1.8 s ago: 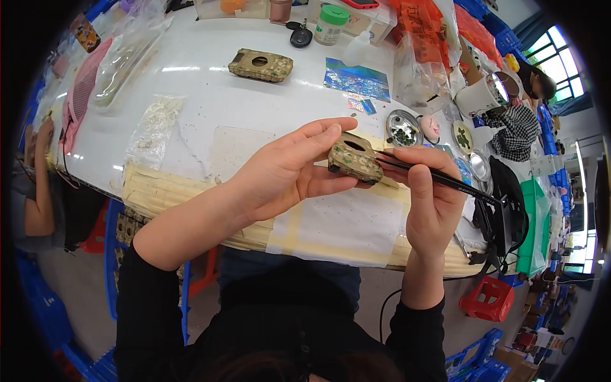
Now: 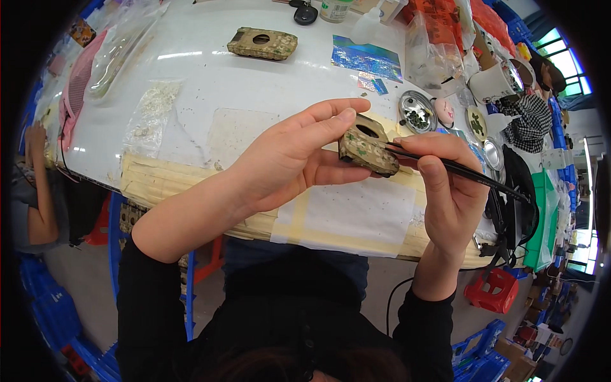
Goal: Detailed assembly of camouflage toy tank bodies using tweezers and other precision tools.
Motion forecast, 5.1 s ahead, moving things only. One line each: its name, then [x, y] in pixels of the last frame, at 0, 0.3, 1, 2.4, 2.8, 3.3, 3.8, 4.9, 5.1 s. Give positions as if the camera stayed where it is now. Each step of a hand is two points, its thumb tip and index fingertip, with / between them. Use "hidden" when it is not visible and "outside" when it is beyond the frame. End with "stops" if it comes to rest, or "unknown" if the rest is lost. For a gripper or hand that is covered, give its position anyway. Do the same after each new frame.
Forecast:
camouflage toy tank body: hidden hidden [347, 104] [329, 105] [328, 109] [323, 108] [324, 117] stops
black tweezers: [458, 169] [457, 169] [485, 216] [474, 221] [473, 224] [472, 231] [412, 256] stops
right hand: [414, 159]/[411, 143] [415, 159]/[411, 142] [494, 176]/[478, 155] [481, 191]/[473, 182] [485, 189]/[478, 177] [483, 219]/[479, 187] [388, 239]/[398, 227] [386, 238]/[393, 226] [386, 237]/[393, 226]

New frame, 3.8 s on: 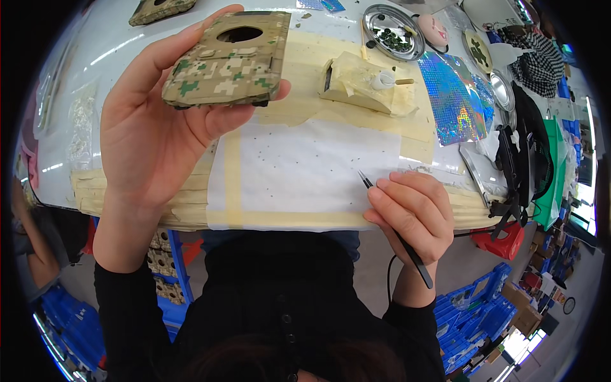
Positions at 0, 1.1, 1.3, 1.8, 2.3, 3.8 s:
camouflage toy tank body: [231, 59] [231, 64] [232, 63] [230, 61] [255, 74] [258, 74]
black tweezers: [399, 232] [394, 228] [396, 229] [414, 215] [452, 183] [450, 242]
left hand: [182, 31]/[247, 17] [176, 35]/[244, 18] [177, 35]/[245, 18] [177, 33]/[246, 17] [219, 56]/[254, 25] [217, 54]/[262, 37]
right hand: [366, 208]/[377, 193] [363, 205]/[370, 191] [364, 205]/[370, 191] [382, 201]/[390, 183] [451, 172]/[425, 166] [421, 250]/[420, 193]

